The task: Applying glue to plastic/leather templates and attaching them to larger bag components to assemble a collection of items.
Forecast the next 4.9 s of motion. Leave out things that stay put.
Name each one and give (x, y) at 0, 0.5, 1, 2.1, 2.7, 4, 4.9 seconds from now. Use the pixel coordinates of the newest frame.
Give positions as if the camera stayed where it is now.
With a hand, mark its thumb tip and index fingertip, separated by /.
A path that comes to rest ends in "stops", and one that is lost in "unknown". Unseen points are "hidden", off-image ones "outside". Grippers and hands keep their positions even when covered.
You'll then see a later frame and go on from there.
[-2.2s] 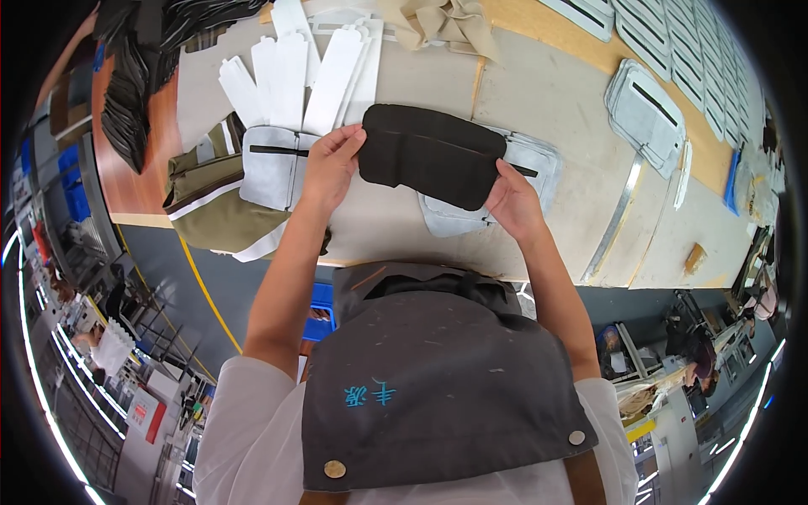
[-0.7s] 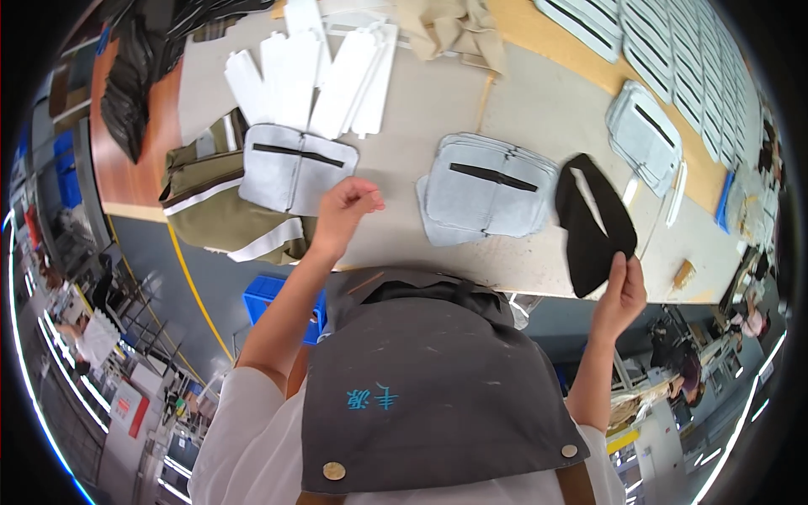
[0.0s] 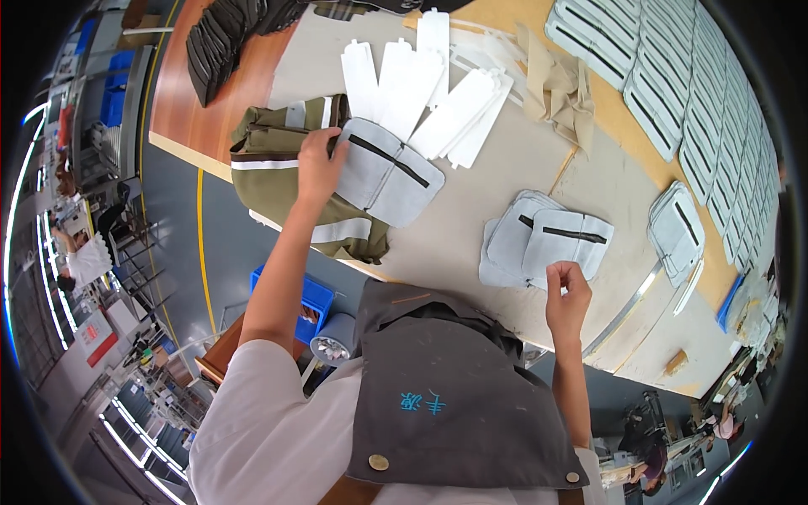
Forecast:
thick stack of black and grey slotted panels: hidden outside outside outside outside outside (441, 182)
left hand: (342, 143)/(336, 130) (323, 129)/(315, 110) outside outside outside outside (447, 239)/(476, 169)
right hand: (549, 267)/(550, 271) (517, 262)/(516, 275) (477, 162)/(486, 162) outside outside outside (518, 197)/(471, 166)

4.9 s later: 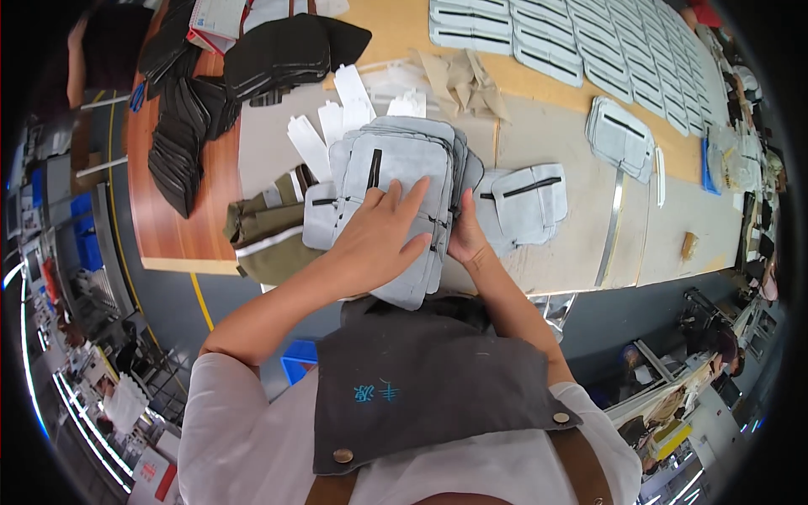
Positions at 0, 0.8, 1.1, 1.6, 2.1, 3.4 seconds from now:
thick stack of black and grey slotted panels: (401, 202) (504, 239) (495, 223) (500, 228) (501, 227) (506, 225)
left hand: (423, 239)/(420, 179) (479, 246)/(464, 209) (480, 205)/(471, 170) (486, 226)/(444, 184) (488, 201)/(482, 172) (514, 288)/(521, 280)
right hand: (464, 184)/(421, 180) (558, 257)/(506, 233) (543, 276)/(528, 264) (515, 226)/(529, 187) (515, 218)/(523, 183) (510, 215)/(507, 209)

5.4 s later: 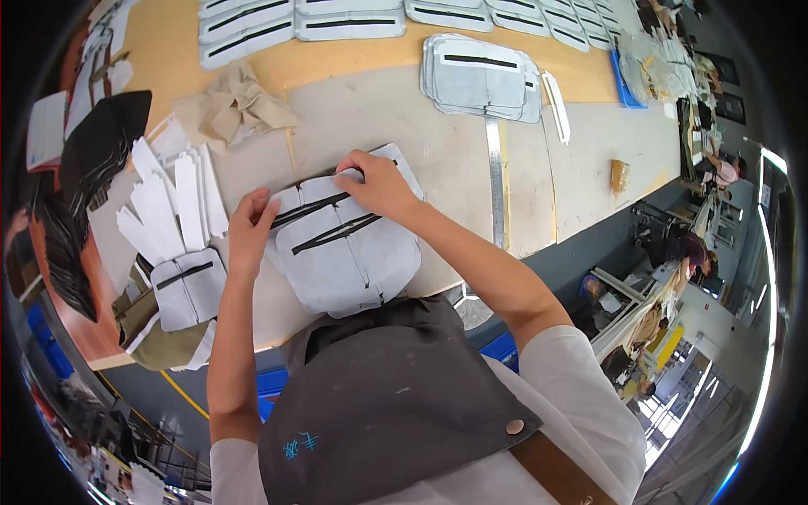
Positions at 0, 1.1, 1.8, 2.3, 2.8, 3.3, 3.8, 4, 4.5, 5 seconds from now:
stack of grey panels with white slot templates: (480, 77) (472, 73) (465, 86) (477, 92) (446, 116) (450, 125) (507, 85) (503, 78) stops
left hand: (273, 203)/(267, 192) (409, 100)/(407, 77) (406, 79)/(412, 30) (390, 67)/(411, 46) (392, 92)/(394, 65) (410, 110)/(421, 99) (351, 95)/(355, 62) (281, 152)/(281, 131) (338, 251)/(337, 236) (341, 274)/(342, 274)
right hand: (338, 181)/(343, 174) (494, 85)/(499, 90) (482, 133)/(484, 102) (495, 145)/(503, 110) (467, 141)/(468, 140) (470, 134)/(467, 134) (542, 94)/(544, 86) (515, 104)/(515, 104) (381, 220)/(366, 237) (364, 266)/(345, 281)

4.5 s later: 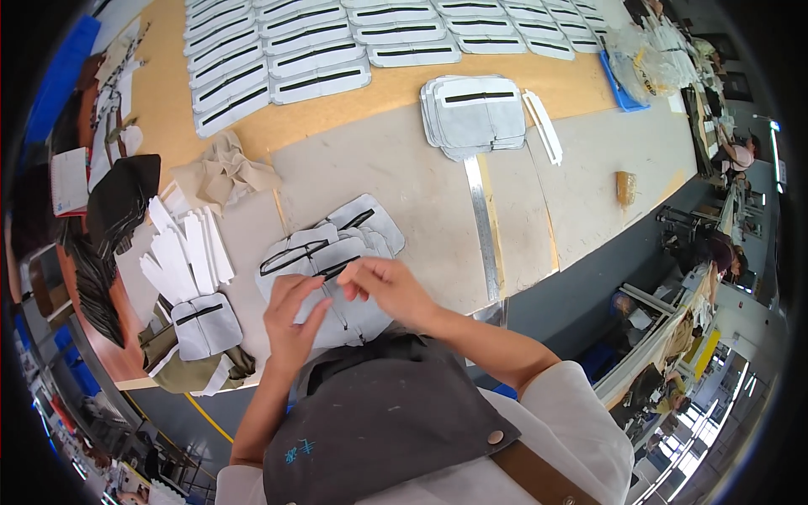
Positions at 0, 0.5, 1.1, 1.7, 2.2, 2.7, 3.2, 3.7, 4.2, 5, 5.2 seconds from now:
thick stack of black and grey slotted panels: (328, 280) (328, 280) (328, 280) (317, 295) (325, 289) (328, 288) (321, 290) (315, 294) (323, 290) stops
left hand: (318, 297)/(314, 284) (321, 317)/(319, 317) (269, 316)/(266, 320) (304, 309)/(299, 305) (314, 296)/(299, 285) (317, 300)/(300, 287) (302, 306)/(295, 296) (297, 314)/(292, 309) (301, 304)/(290, 299) (319, 309)/(307, 302) (314, 314)/(309, 310)
right hand: (353, 268)/(343, 284) (338, 310)/(325, 323) (357, 299)/(362, 304) (326, 285)/(310, 277) (341, 294)/(333, 291) (354, 306)/(346, 304) (349, 300)/(332, 298) (341, 302)/(326, 300) (347, 313)/(328, 310) (356, 321)/(333, 319) (357, 319)/(331, 313)

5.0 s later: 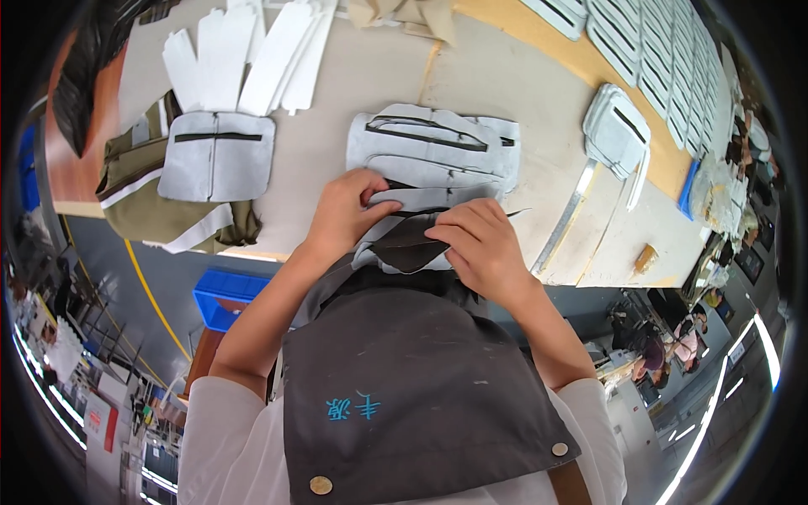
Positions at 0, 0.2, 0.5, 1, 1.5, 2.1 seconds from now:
left hand: (390, 202)/(379, 188) (385, 206)/(381, 199) (387, 208)/(389, 197) (377, 172)/(369, 157) (372, 220)/(372, 214) (385, 172)/(384, 163)
right hand: (450, 243)/(434, 230) (446, 240)/(433, 221) (457, 248)/(444, 233) (449, 244)/(426, 227) (444, 230)/(427, 204) (454, 234)/(446, 222)

